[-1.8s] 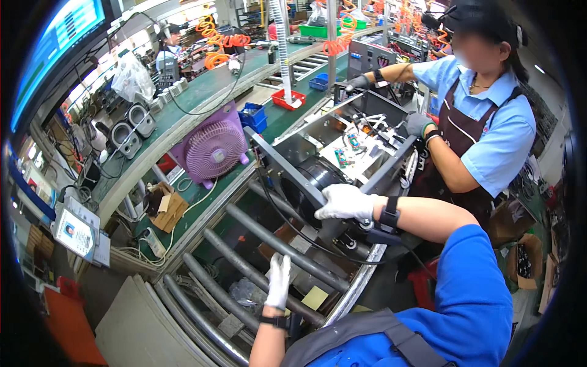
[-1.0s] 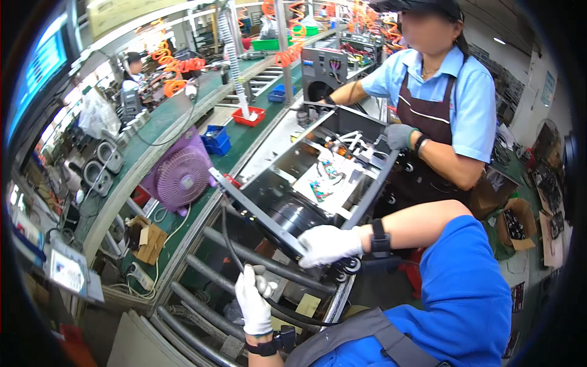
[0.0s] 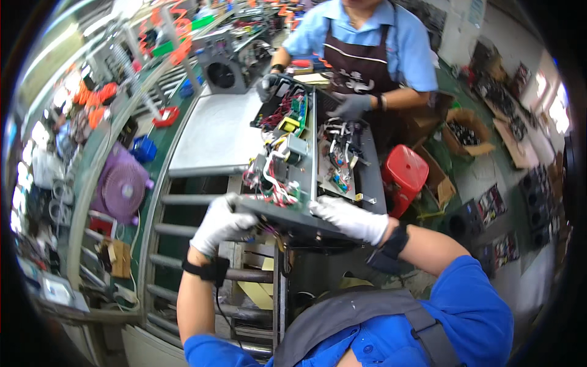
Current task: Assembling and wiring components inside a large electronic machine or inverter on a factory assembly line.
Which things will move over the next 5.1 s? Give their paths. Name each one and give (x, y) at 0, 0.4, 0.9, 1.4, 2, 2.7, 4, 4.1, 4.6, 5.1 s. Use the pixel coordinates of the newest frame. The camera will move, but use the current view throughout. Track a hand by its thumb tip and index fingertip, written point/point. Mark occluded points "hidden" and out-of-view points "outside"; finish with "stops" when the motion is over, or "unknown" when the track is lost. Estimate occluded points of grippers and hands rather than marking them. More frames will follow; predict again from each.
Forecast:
open grey welding machine with power cord: (307, 161) (322, 192) (317, 192) (318, 198) hidden hidden hidden hidden (450, 223) (450, 223)
left hand: (255, 222)/(251, 210) (318, 277)/(311, 263) (300, 265)/(293, 256) (322, 259)/(310, 252) (460, 255)/(456, 258) (551, 236)/(548, 236) (509, 148)/(505, 150) (507, 144)/(504, 147) (481, 116)/(479, 120) (453, 87)/(451, 90)
right hand: (315, 214)/(311, 205) (341, 241)/(347, 243) (474, 359)/outside outside outside (514, 338)/(510, 343) (525, 177)/(524, 179) (520, 159)/(519, 162) (500, 128)/(498, 128) (466, 90)/(466, 91)

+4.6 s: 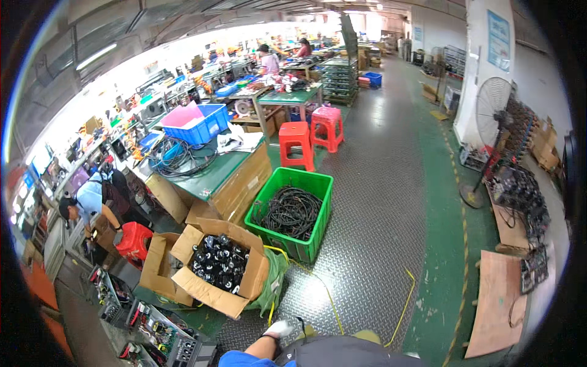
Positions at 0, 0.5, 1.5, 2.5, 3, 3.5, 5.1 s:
left hand: (292, 326)/(288, 326) (324, 241)/(318, 244) (299, 159)/(298, 165) (235, 122)/(234, 127) (211, 116)/(210, 120) (181, 116)/(180, 119) (124, 126)/(118, 125)
right hand: (402, 361)/(402, 356) (427, 231)/(429, 231) (358, 136)/(359, 138) (283, 128)/(283, 130) (224, 111)/(225, 113) (206, 94)/(206, 96) (181, 83)/(181, 85)

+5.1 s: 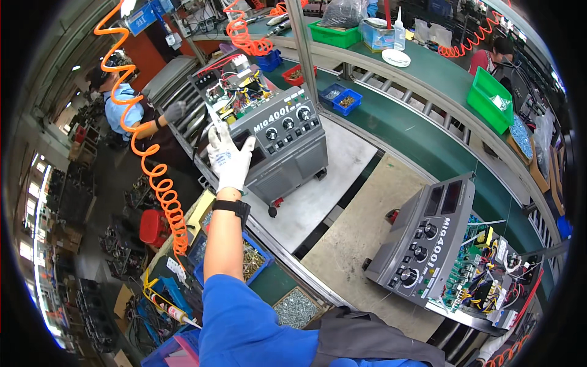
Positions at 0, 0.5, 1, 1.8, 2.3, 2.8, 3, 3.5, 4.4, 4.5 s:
open grey welding machine with rear fan: (449, 257) (449, 243) (449, 245) (366, 193) (377, 198) (412, 235) stops
open welding machine with green board and transformer: (510, 334) (510, 334) (510, 334) hidden hidden (501, 322) (482, 303) (492, 331) (485, 335) (485, 335)
left hand: (251, 140)/(221, 122) (236, 104)/(232, 86) (485, 281)/(501, 250) (389, 205)/(369, 178) (395, 200)/(383, 168) (431, 339)/(443, 320) (425, 323)/(424, 310) (407, 336)/(403, 332) (417, 334)/(416, 331) (416, 335)/(416, 331)
right hand: (517, 302)/(519, 292) (496, 312)/(493, 306) (457, 319)/(459, 293) (478, 353)/(480, 355) (468, 339)/(464, 339) (456, 348)/(467, 347) outside unknown

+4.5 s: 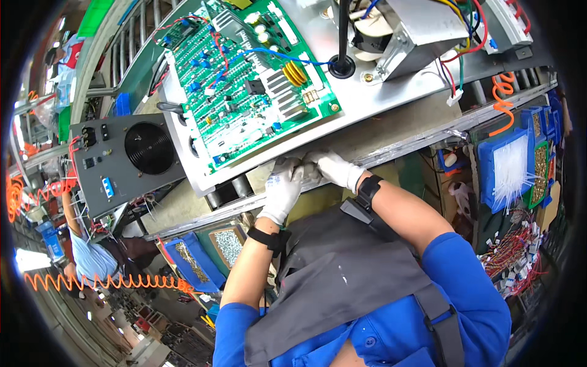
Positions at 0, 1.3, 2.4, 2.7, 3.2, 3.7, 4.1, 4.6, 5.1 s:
left hand: (300, 169)/(297, 166) (285, 150)/(280, 138) (255, 149)/(258, 144) (264, 154)/(265, 144) (308, 152)/(304, 142) (364, 123)/(364, 108) (364, 122)/(363, 119) (370, 117)/(366, 108) (362, 145)/(357, 139)
right hand: (307, 159)/(304, 168) (390, 117)/(397, 129) (398, 119)/(396, 123) (395, 118)/(394, 123) (378, 127)/(379, 113) (384, 121)/(386, 113) (371, 122)/(370, 112) (382, 129)/(380, 122) (375, 159)/(375, 159)

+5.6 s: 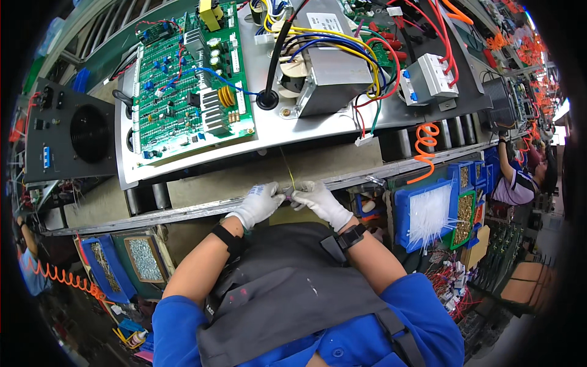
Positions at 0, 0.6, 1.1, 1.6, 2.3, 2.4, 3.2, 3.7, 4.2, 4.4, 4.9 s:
black sleeved wire harness: (122, 97) (122, 97) (122, 97) (122, 97) (122, 97) (122, 97) (122, 97) (124, 97) (127, 104) stops
left hand: (283, 192)/(279, 196) (266, 203)/(265, 201) (259, 205)/(258, 203) (258, 205)/(258, 205) (259, 200)/(259, 204) (260, 200)/(259, 205) (258, 205)/(252, 198) (117, 87)/(110, 75) (131, 80)/(130, 79) (136, 77)/(137, 71) (131, 83)/(138, 69)
right hand: (293, 195)/(290, 190) (323, 141)/(328, 130) (324, 137)/(327, 127) (331, 145)/(336, 136) (336, 161)/(341, 156) (334, 161)/(339, 158) (327, 165)/(330, 162) (291, 199)/(284, 177) (333, 30)/(317, 8) outside (277, 47)/(273, 44)

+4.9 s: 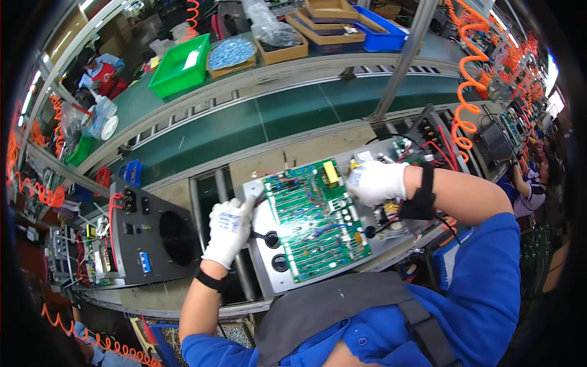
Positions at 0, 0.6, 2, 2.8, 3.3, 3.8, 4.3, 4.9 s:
twisted red-black wire with white connector: (383, 168) (383, 168) (383, 168) (383, 168) (383, 168) (391, 164) (418, 164) (407, 158)
left hand: (247, 214)/(250, 202) (250, 244)/(248, 238) (259, 192)/(257, 201) (263, 191)/(250, 194) (256, 184)/(249, 185) (355, 176)/(363, 169) (375, 170)/(382, 151) (387, 160)/(386, 152)
right hand: (367, 196)/(361, 191) (367, 197)/(363, 192) (434, 188)/(430, 180) (444, 191)/(438, 183) (438, 198)/(433, 192) (396, 163)/(397, 155) (442, 183)/(431, 173) (433, 142)/(425, 131)

